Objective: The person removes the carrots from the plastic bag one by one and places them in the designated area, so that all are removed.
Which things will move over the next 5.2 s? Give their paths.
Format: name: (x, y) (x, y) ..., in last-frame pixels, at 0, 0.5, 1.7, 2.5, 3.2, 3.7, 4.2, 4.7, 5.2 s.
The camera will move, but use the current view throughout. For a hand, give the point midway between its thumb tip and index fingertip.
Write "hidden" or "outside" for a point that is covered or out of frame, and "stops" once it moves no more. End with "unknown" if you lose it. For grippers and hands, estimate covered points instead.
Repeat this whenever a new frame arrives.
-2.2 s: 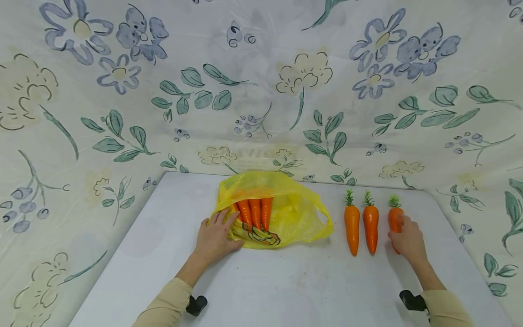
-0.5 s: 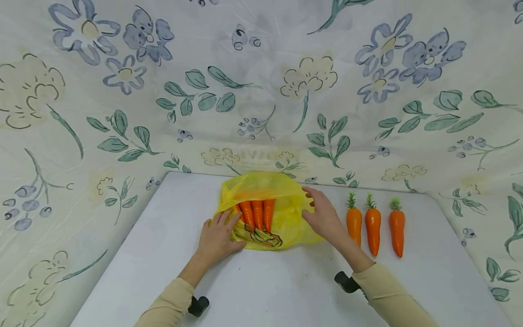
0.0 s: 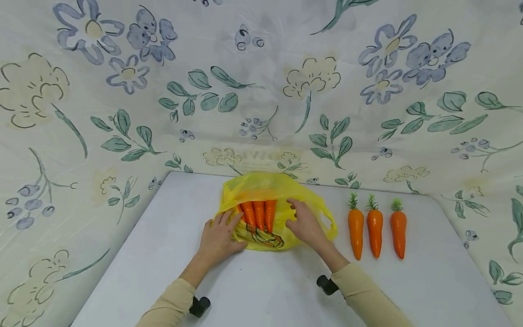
orange toy carrot: (270, 213) (270, 213) (271, 210) (280, 212) (285, 216) (284, 223) (282, 231) (277, 236) (278, 232)
right hand: (274, 210) (260, 211) (259, 213) (269, 216) (276, 224) (276, 232) (273, 239) stops

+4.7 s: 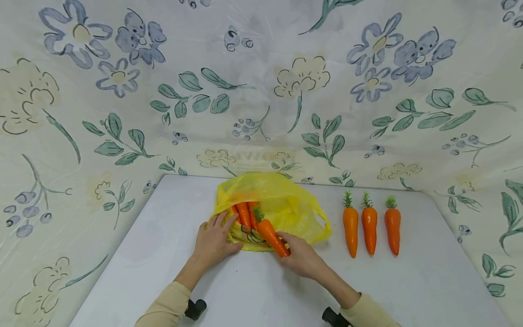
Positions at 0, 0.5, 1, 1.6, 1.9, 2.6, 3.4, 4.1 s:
orange toy carrot: (271, 236) (272, 232) (276, 225) (302, 207) (318, 200) (381, 200) (403, 225) (381, 222)
orange toy carrot: (369, 228) (369, 228) (369, 228) (369, 228) (369, 228) (369, 228) (369, 228) (357, 227)
orange toy carrot: (392, 229) (392, 229) (392, 229) (392, 229) (392, 229) (392, 229) (392, 229) (370, 226)
right hand: (265, 245) (266, 242) (271, 234) (295, 217) (312, 211) (371, 211) (391, 233) (370, 232)

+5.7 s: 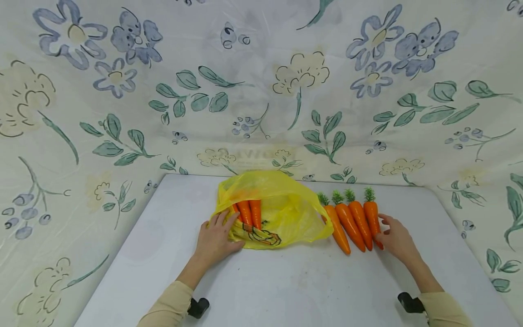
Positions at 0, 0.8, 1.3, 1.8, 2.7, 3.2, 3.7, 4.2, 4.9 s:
orange toy carrot: (256, 212) (256, 212) (256, 212) (256, 212) (254, 211) (256, 210) (261, 209) (266, 210) (269, 211)
right hand: (363, 224) (338, 197) (299, 191) (262, 204) (240, 216) (247, 215) (253, 214) (260, 217) (265, 219)

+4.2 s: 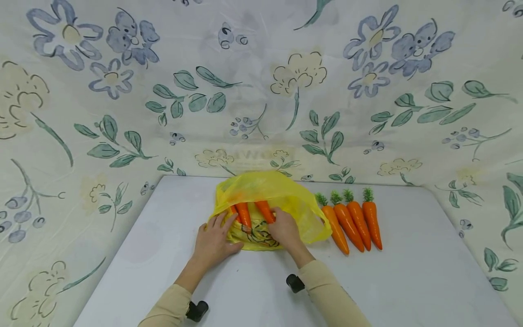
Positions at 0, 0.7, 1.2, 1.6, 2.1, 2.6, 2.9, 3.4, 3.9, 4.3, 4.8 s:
orange toy carrot: (265, 211) (268, 212) (269, 213) (270, 215) (278, 219) (280, 222) (280, 224) (288, 220) (328, 199) (377, 195) (393, 213)
right hand: (258, 217) (263, 220) (266, 222) (269, 223) (277, 225) (281, 227) (282, 228) (291, 223) (333, 204) (377, 202) (391, 224)

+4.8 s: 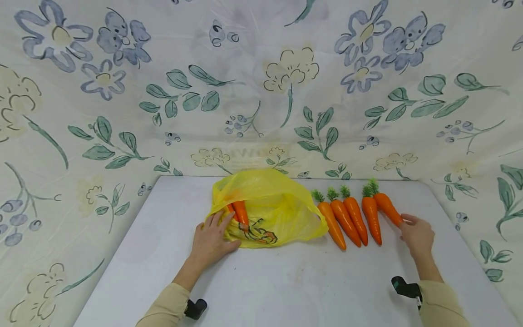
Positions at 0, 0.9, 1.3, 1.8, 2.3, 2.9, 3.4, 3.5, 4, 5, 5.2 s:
right hand: (387, 219) (370, 224) (372, 223) (374, 216) (341, 197) (289, 195) (247, 216) (243, 218) (234, 213) (239, 213) (241, 213)

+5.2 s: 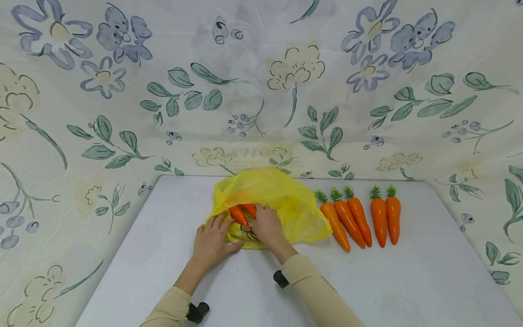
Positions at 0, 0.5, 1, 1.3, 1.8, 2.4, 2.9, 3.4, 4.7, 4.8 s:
orange toy carrot: (249, 210) (252, 212) (259, 214) (264, 218) (279, 224) (282, 232) (287, 232) (296, 220) (409, 191) (416, 196)
right hand: (243, 213) (246, 215) (259, 219) (263, 225) (279, 231) (284, 236) (288, 230) (298, 216) (410, 196) (417, 201)

